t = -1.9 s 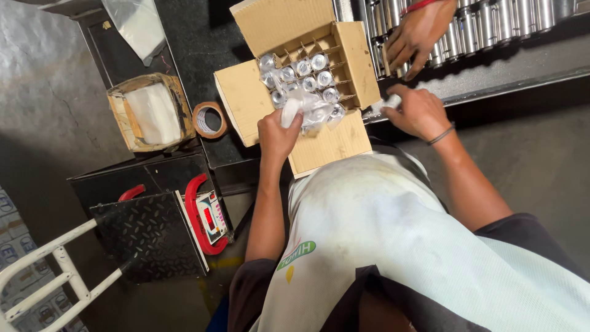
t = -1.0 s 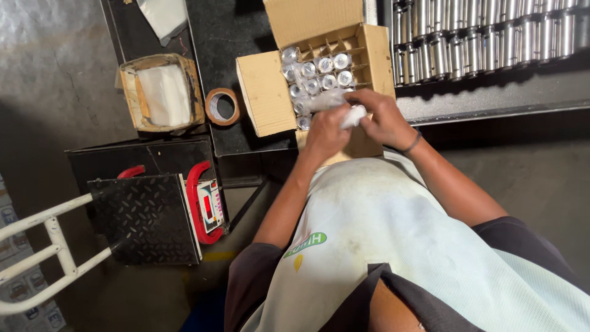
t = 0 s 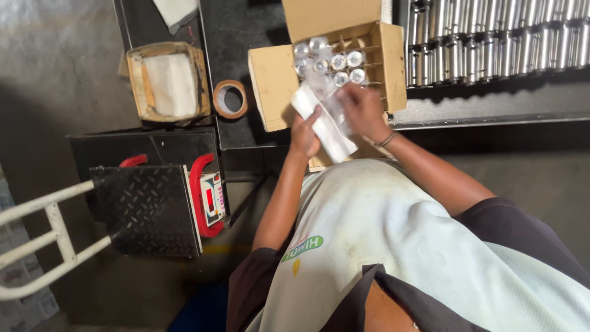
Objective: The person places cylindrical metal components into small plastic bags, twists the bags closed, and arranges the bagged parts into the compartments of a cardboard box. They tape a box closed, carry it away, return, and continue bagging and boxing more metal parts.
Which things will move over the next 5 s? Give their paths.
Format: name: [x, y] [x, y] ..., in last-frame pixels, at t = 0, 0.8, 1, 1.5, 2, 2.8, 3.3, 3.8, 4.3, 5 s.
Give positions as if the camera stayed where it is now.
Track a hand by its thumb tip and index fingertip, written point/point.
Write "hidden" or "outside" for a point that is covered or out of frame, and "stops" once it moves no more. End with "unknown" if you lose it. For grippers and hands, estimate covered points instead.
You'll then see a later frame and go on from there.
folded bundle of plastic bags: [323, 124] [332, 107] [340, 106] [308, 133] [321, 125] [322, 123] [324, 117] [331, 118] [324, 121] [312, 185]
steel cylinder: hidden [433, 71] [374, 110] [387, 59] [340, 50] stops
clear plastic bag: [330, 97] [352, 103] [355, 98] [376, 44] [341, 49] [341, 49] [341, 49] [341, 49] [341, 49] hidden
clear plastic bag: hidden hidden hidden hidden hidden [361, 107] [373, 106] [379, 125] [378, 126] [346, 145]
left hand: [318, 102]/[317, 91] [344, 106]/[336, 109] [350, 106]/[347, 103] [308, 109]/[312, 115] [315, 111]/[318, 100] [313, 96]/[334, 100] [334, 101]/[338, 105] [356, 125]/[351, 122] [347, 124]/[339, 118] [316, 170]/[314, 166]
right hand: [338, 91]/[340, 95] [432, 76]/[435, 96] [389, 120]/[390, 110] [373, 70]/[388, 52] [334, 127]/[337, 116] [370, 102]/[372, 99] [381, 96]/[386, 90] [378, 121]/[373, 105] [376, 114]/[373, 106] [364, 125]/[357, 123]

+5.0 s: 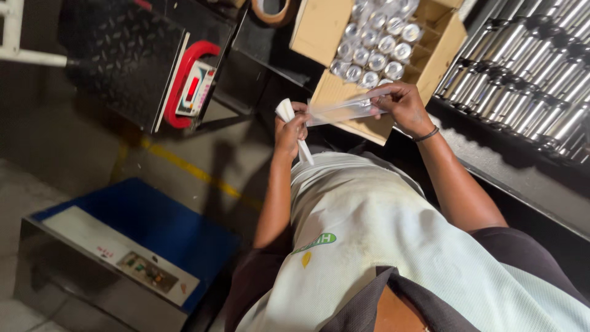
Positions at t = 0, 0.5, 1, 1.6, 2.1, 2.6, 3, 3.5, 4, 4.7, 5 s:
folded bundle of plastic bags: [293, 127] [250, 148] [223, 170] [274, 124] [357, 87] [354, 57] [377, 87] [324, 84] [348, 82] [363, 60] [372, 68]
steel cylinder: hidden hidden hidden hidden hidden [477, 104] [373, 63] [411, 18] stops
steel cylinder: hidden hidden hidden hidden hidden hidden hidden hidden hidden [470, 92] [403, 92]
clear plastic bag: [346, 109] [294, 139] [295, 124] hidden hidden hidden hidden hidden hidden hidden hidden
clear plastic bag: hidden hidden hidden hidden [366, 101] [375, 65] [363, 55] [409, 17] [413, 14] stops
clear plastic bag: hidden hidden hidden hidden hidden hidden hidden hidden [377, 74] [388, 68] [395, 64]
left hand: [306, 116]/[305, 111] [260, 136]/[261, 135] [227, 152]/[227, 149] [277, 106]/[281, 101] [363, 92]/[360, 85] [368, 60]/[362, 60] [373, 85]/[381, 81] [341, 67]/[342, 63] [362, 64]/[367, 57] [374, 66]/[367, 63] [382, 73]/[382, 65]
right hand: [373, 100]/[369, 94] [315, 137]/[318, 124] [300, 113]/[299, 109] [286, 137]/[289, 125] [387, 106]/[398, 91] [463, 105]/[467, 120] [378, 86]/[389, 68] [398, 42]/[421, 8] [384, 63]/[386, 66] [456, 96]/[472, 107] [402, 108]/[405, 105]

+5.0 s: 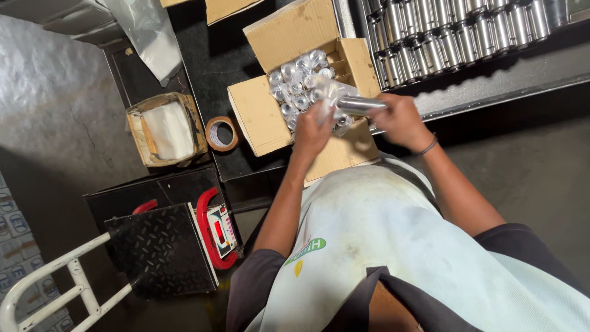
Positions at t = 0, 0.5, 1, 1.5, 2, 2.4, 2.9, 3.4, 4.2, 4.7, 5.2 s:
folded bundle of plastic bags: [325, 111] [314, 138] [317, 141] [325, 110] [319, 113] [329, 109] [311, 138] [316, 140] [313, 115] [315, 114] [309, 144]
steel cylinder: [361, 105] [357, 113] stops
steel cylinder: hidden hidden hidden hidden [429, 55] [366, 111] [350, 101] [355, 104] hidden hidden hidden
steel cylinder: hidden hidden hidden hidden hidden hidden hidden hidden hidden [359, 110] [339, 95]
clear plastic bag: [337, 96] [356, 114] [357, 114] hidden hidden hidden hidden hidden hidden hidden hidden
clear plastic bag: hidden hidden hidden [344, 116] [344, 110] [344, 98] [344, 101] [355, 104] hidden hidden hidden
clear plastic bag: hidden hidden hidden hidden hidden hidden hidden hidden [337, 107] [337, 100] [333, 95]
left hand: [335, 108]/[330, 102] [312, 111]/[317, 112] [324, 124]/[322, 113] [331, 112]/[329, 108] [330, 111]/[325, 113] [339, 107]/[338, 107] [311, 109]/[317, 116] [323, 123]/[323, 115] [322, 114]/[318, 111] [327, 107]/[325, 109] [305, 114]/[311, 121]
right hand: [372, 116]/[373, 109] [361, 120]/[357, 101] [344, 110]/[349, 99] [355, 112]/[362, 99] [432, 62]/[441, 66] [389, 114]/[386, 122] [355, 111]/[355, 90] [341, 109]/[339, 88] [374, 100]/[387, 75] [377, 108]/[371, 111] [344, 107]/[342, 91]

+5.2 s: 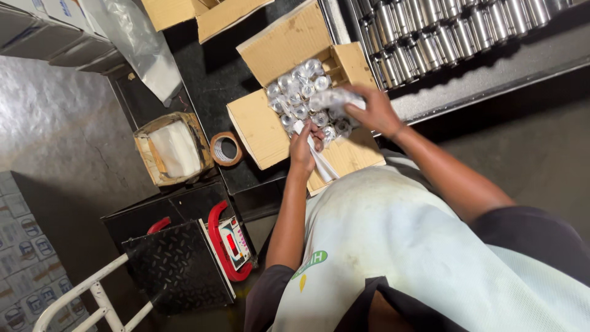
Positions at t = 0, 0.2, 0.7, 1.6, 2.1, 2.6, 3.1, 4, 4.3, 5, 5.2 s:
folded bundle of plastic bags: [314, 150] [312, 150] [306, 136] [318, 126] [322, 136] [312, 153] [317, 144] [305, 130] [303, 129] [312, 126] [322, 125]
steel cylinder: hidden hidden hidden [419, 56] [341, 116] [332, 79] [337, 79] stops
steel cylinder: hidden hidden hidden hidden hidden hidden hidden hidden hidden [392, 76] [354, 123]
clear plastic bag: [334, 100] [342, 91] [342, 91] [342, 91] [342, 91] [342, 91] [342, 91] hidden hidden hidden hidden
clear plastic bag: hidden hidden hidden [343, 116] [335, 118] [329, 80] [337, 76] stops
clear plastic bag: hidden hidden hidden hidden hidden hidden hidden [325, 120] [324, 117] [334, 114] [334, 107]
left hand: [308, 120]/[314, 127] [308, 126]/[311, 126] [304, 129]/[307, 118] [332, 124]/[328, 129] [331, 122]/[336, 127] [310, 128]/[313, 130] [303, 126]/[305, 113] [316, 124]/[309, 133] [314, 120]/[310, 128] [322, 117]/[315, 121] [331, 120]/[332, 120]
right hand: [345, 111]/[342, 94] [344, 109]/[333, 85] [317, 141]/[323, 119] [412, 68]/[427, 70] [346, 117]/[339, 109] [333, 92]/[325, 72] [317, 134]/[321, 123] [347, 130]/[349, 118] [359, 130]/[366, 117] [396, 79]/[398, 86] [371, 131]/[368, 120]

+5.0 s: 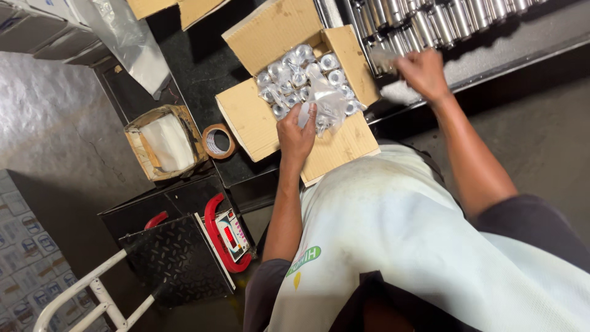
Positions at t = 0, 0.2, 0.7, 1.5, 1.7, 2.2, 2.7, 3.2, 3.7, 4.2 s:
cardboard box with dividers: [306, 88] [306, 88] [306, 88] [316, 100] [311, 132] [303, 142] [304, 143] [321, 133] [319, 138] [314, 136]
brown tape roll: [218, 141] [218, 141] [218, 141] [218, 141] [218, 141] [218, 141] [218, 141] [218, 141] [278, 116] [311, 139]
folded bundle of plastic bags: [304, 114] [315, 113] [290, 145] [290, 151] [262, 159] [230, 149] [272, 177] [291, 176] stops
steel cylinder: [387, 59] [349, 110] [350, 43] [338, 55] hidden hidden hidden hidden hidden hidden
clear plastic bag: [327, 101] [328, 94] [337, 32] [338, 55] hidden hidden hidden hidden hidden hidden
left hand: [315, 105]/[307, 109] [323, 108]/[325, 108] [289, 120]/[295, 128] [294, 147]/[295, 149] [281, 160]/[260, 156] [262, 150]/[235, 141] [289, 150]/[285, 123] [325, 149]/[319, 131] [326, 142]/[313, 129] [320, 152]/[315, 131]
right hand: [391, 62]/[394, 70] [365, 118]/[363, 106] [345, 54]/[353, 35] [365, 129]/[368, 133] [343, 153]/[359, 145] [320, 170]/[315, 130] [342, 153]/[362, 109] [265, 135]/[261, 123] [295, 132]/[292, 123] [310, 138]/[307, 125]

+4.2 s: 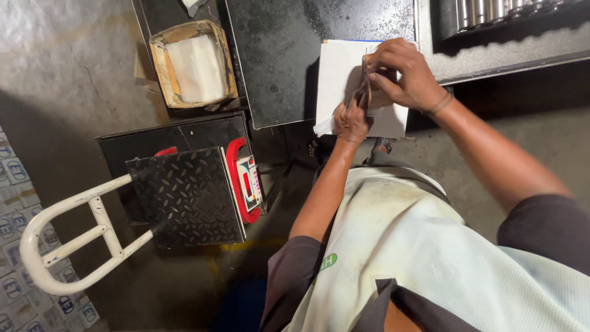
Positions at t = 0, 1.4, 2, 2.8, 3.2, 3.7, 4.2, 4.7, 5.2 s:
cardboard box with dividers: [364, 89] [362, 92] [351, 99] [355, 101] [357, 109] [344, 110] [212, 177] [205, 184] [214, 180]
brown tape roll: [380, 81] [366, 28] [323, 64] [273, 105] [264, 96] stops
folded bundle of plastic bags: [325, 127] [328, 128] [304, 130] [277, 132] [329, 166] [281, 195] [239, 222] [232, 249] hidden
left hand: [365, 109]/[368, 84] [376, 105]/[349, 91] [350, 124]/[344, 130] [287, 124]/[272, 109] [312, 125]/[321, 123] [333, 174]/[323, 160] [236, 214]/[233, 211] [218, 242]/[225, 237] [221, 220]/[215, 217]
right hand: [376, 81]/[378, 65] [350, 42]/[358, 29] [321, 56]/[334, 43] [308, 51]/[324, 51] [384, 59]/[375, 52] [322, 51]/[312, 65] [152, 140]/[165, 145] [183, 132]/[186, 131] [175, 174]/[173, 168]

